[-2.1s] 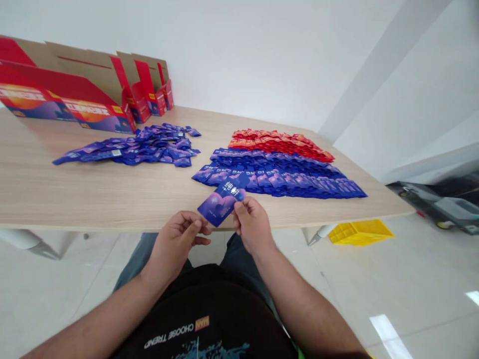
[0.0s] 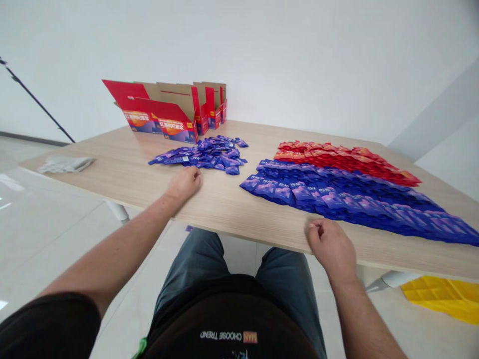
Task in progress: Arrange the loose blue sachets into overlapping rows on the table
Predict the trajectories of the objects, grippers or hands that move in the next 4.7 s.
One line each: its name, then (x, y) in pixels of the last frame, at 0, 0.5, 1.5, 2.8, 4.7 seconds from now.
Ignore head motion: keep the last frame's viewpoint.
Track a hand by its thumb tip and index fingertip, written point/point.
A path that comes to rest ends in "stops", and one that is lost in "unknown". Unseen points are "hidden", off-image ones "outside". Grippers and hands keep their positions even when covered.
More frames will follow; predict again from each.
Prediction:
blue sachet: hidden hidden (227, 201) (424, 214) hidden
left hand: (198, 178)/(201, 176) (210, 168)/(214, 157) (210, 213)/(216, 209) (232, 209)/(229, 210) (203, 177)/(197, 176)
right hand: (312, 225)/(311, 228) (312, 225)/(312, 227) (293, 234)/(292, 234) (428, 196)/(428, 203) (383, 240)/(380, 240)

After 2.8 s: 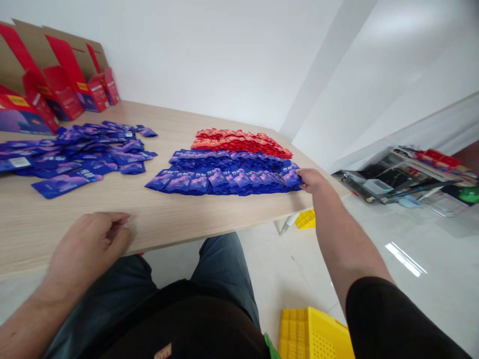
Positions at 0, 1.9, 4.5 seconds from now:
left hand: (128, 223)/(127, 225) (73, 190)/(57, 190) (97, 202)/(87, 203)
right hand: (293, 165)/(294, 170) (275, 202)/(275, 203) (278, 190)/(277, 192)

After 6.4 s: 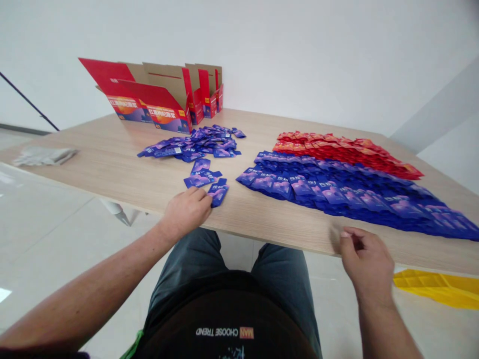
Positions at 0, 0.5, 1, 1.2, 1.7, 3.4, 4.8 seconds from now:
blue sachet: (217, 193) (249, 232) (273, 241) (278, 250) (286, 249) hidden hidden
blue sachet: (201, 181) (200, 181) (209, 177) (206, 176) (206, 187) hidden (411, 203)
left hand: (207, 202)/(205, 205) (237, 246)/(238, 249) (206, 182)/(203, 177) (202, 178)/(194, 169) (201, 179)/(198, 185) unknown
right hand: (342, 234)/(341, 231) (251, 233)/(251, 244) (274, 243)/(277, 255) (282, 248)/(283, 262) (290, 250)/(289, 265) (353, 221)/(345, 217) (391, 195)/(389, 197)

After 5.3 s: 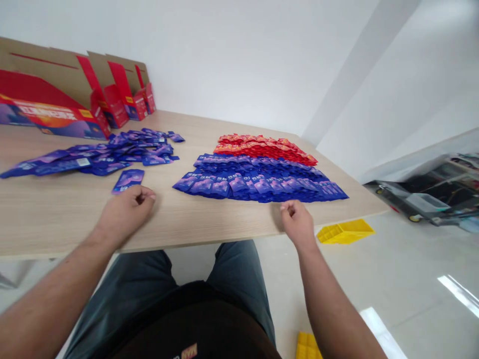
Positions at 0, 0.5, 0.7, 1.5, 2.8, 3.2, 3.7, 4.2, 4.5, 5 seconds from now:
blue sachet: (129, 181) (131, 180) (132, 178) (219, 254) hidden (226, 185) (216, 187) stops
left hand: (151, 197)/(151, 198) (137, 185)/(113, 175) (134, 186)/(118, 172) (206, 251)/(211, 259) (174, 214)/(173, 204) (174, 214)/(173, 204) (150, 210)/(152, 204) (103, 180)/(105, 177) (100, 167)/(97, 175) (137, 167)/(134, 172)
right hand: (285, 206)/(283, 206) (271, 217)/(271, 217) (271, 218)/(271, 218) (234, 251)/(228, 255) unknown

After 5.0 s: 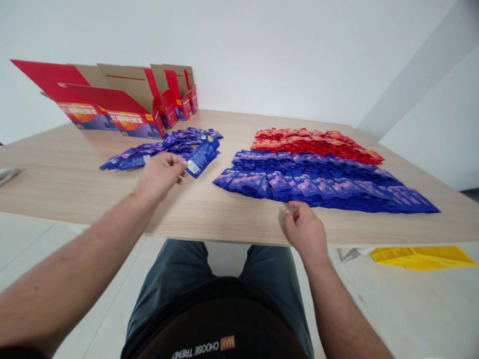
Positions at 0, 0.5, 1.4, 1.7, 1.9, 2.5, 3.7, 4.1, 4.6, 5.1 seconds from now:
blue sachet: (201, 158) (260, 172) (264, 181) hidden hidden hidden hidden hidden hidden hidden
blue sachet: hidden hidden hidden hidden hidden hidden hidden (145, 159) (154, 166) (221, 226)
left hand: (186, 163)/(184, 167) (253, 176)/(249, 174) (258, 178)/(257, 176) (267, 183)/(267, 184) (274, 183)/(273, 184) (247, 226)/(245, 230) (178, 191)/(177, 194) (142, 170)/(139, 153) (149, 174)/(150, 169) (208, 227)/(212, 228)
right hand: (288, 211)/(289, 204) (288, 211)/(287, 203) (288, 211)/(286, 203) (287, 211)/(285, 204) (287, 211)/(286, 204) (290, 213)/(287, 214) (287, 215)/(288, 219) (286, 216)/(287, 219) (281, 216)/(280, 217) (225, 226)/(223, 230)

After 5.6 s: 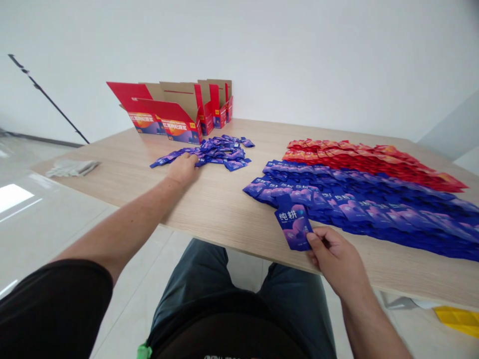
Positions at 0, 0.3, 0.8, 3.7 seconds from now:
blue sachet: hidden (201, 159) (194, 172) outside
left hand: (196, 166)/(198, 162) (197, 164)/(198, 162) (186, 168)/(187, 167) unknown
right hand: (307, 232)/(305, 240) (307, 233)/(306, 241) (307, 232)/(307, 241) outside

